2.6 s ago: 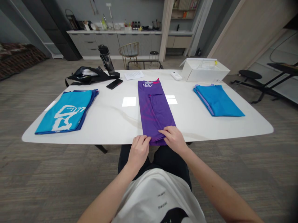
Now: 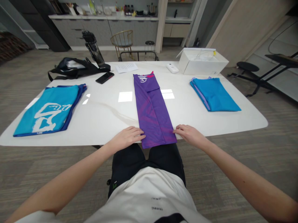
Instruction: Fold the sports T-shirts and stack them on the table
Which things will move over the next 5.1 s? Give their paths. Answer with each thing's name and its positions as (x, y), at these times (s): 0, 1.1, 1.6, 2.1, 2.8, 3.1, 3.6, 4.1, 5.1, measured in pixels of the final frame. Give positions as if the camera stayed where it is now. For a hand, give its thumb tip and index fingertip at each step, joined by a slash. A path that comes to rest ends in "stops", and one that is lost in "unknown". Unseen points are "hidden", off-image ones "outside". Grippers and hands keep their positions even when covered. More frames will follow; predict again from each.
purple sports T-shirt: (152, 108) (150, 106) (149, 100) (149, 98) (149, 96) (149, 94) (148, 82) (147, 86) (147, 86)
left hand: (138, 138)/(146, 138) (136, 130)/(140, 131) (140, 108)/(137, 110) (135, 102)/(134, 102) (139, 97)/(138, 97) (143, 94)/(140, 95) (140, 66)/(141, 68) (136, 72)/(134, 68) (135, 74)/(134, 69)
right hand: (180, 133)/(173, 133) (169, 130)/(168, 132) (160, 109)/(163, 111) (164, 103)/(166, 105) (162, 100)/(163, 101) (159, 97)/(161, 98) (157, 67)/(158, 67) (155, 73)/(156, 67) (156, 75)/(155, 72)

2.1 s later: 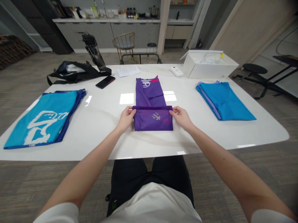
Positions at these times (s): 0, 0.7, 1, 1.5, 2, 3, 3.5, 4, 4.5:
purple sports T-shirt: (152, 107) (152, 103) (152, 102) (151, 88) (150, 92) stops
left hand: (137, 110)/(136, 110) (141, 105)/(140, 105) (146, 102)/(143, 103) (143, 70)/(143, 72) (138, 76)/(136, 73) (137, 78)/(136, 73) (147, 83)/(143, 80) (146, 84)/(149, 81) (146, 87)/(149, 86)
right hand: (169, 112)/(171, 113) (167, 107)/(168, 108) (163, 104)/(165, 106) (161, 71)/(161, 72) (159, 77)/(160, 71) (160, 79)/(158, 76) (150, 82)/(151, 80) (150, 84)/(149, 80) (152, 85)/(152, 80)

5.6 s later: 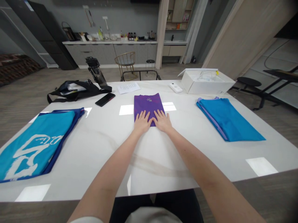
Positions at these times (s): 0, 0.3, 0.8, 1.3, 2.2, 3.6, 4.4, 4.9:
purple sports T-shirt: (149, 108) (149, 108) (149, 108) (150, 111) (151, 140) (162, 135) outside (271, 142)
left hand: (152, 119)/(149, 112) (151, 124)/(146, 115) (137, 132)/(135, 123) (134, 128)/(136, 127) (132, 123)/(132, 122) (146, 107)/(145, 107) (285, 127)/(274, 129) (264, 114)/(257, 117)
right hand: (153, 118)/(155, 111) (153, 123)/(158, 114) (166, 128)/(168, 121) (170, 126)/(167, 124) (165, 124)/(165, 123) (188, 115)/(190, 114) outside outside

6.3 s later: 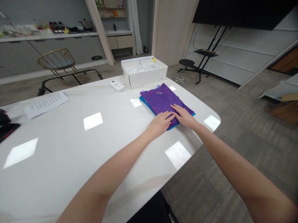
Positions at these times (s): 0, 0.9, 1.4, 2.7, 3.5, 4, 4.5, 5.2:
left hand: (170, 123)/(174, 117) (111, 159)/(117, 154) outside (70, 167)/(77, 164) (58, 175)/(61, 173) (69, 194)/(74, 193) outside (64, 153)/(68, 149)
right hand: (173, 113)/(170, 106) (131, 149)/(132, 148) outside (88, 147)/(88, 146) (89, 154)/(92, 151) (106, 167)/(108, 168) (98, 203)/(100, 196) (80, 145)/(86, 146)

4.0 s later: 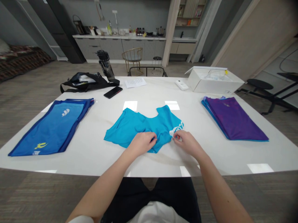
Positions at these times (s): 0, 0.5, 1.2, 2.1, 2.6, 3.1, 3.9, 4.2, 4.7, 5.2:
turquoise T-shirt with white print: (143, 129) (150, 141) (152, 137) (163, 126) (156, 121) (154, 122) (155, 111) (154, 108) (155, 106) (154, 111)
left hand: (156, 139)/(156, 140) (146, 149)/(147, 147) (146, 115)/(147, 115) (138, 111)/(134, 110) (117, 101)/(115, 101) (134, 101)/(132, 99) (141, 91)/(141, 89) (144, 103)/(143, 103) (141, 112)/(141, 112) (129, 128)/(131, 128)
right hand: (175, 137)/(174, 139) (175, 154)/(172, 152) (152, 116)/(154, 118) (149, 111)/(152, 111) (192, 101)/(194, 102) (169, 101)/(170, 99) (169, 91)/(171, 90) (160, 104)/(161, 105) (169, 116)/(167, 113) (182, 129)/(181, 126)

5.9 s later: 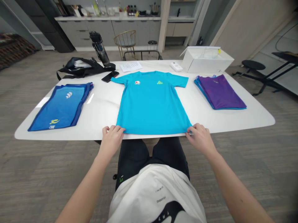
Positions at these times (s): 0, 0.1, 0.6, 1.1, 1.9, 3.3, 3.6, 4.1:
left hand: (123, 134)/(126, 132) (126, 134)/(127, 133) (120, 135)/(123, 132) (117, 137)/(121, 133) (138, 121)/(137, 111) (144, 91)/(141, 86) (134, 78)/(130, 78) (127, 80)/(127, 80)
right hand: (188, 133)/(188, 133) (187, 132)/(189, 131) (191, 129)/(191, 129) (190, 128)/(191, 127) (173, 117)/(174, 111) (157, 89)/(159, 85) (165, 77)/(169, 77) (166, 77)/(170, 74)

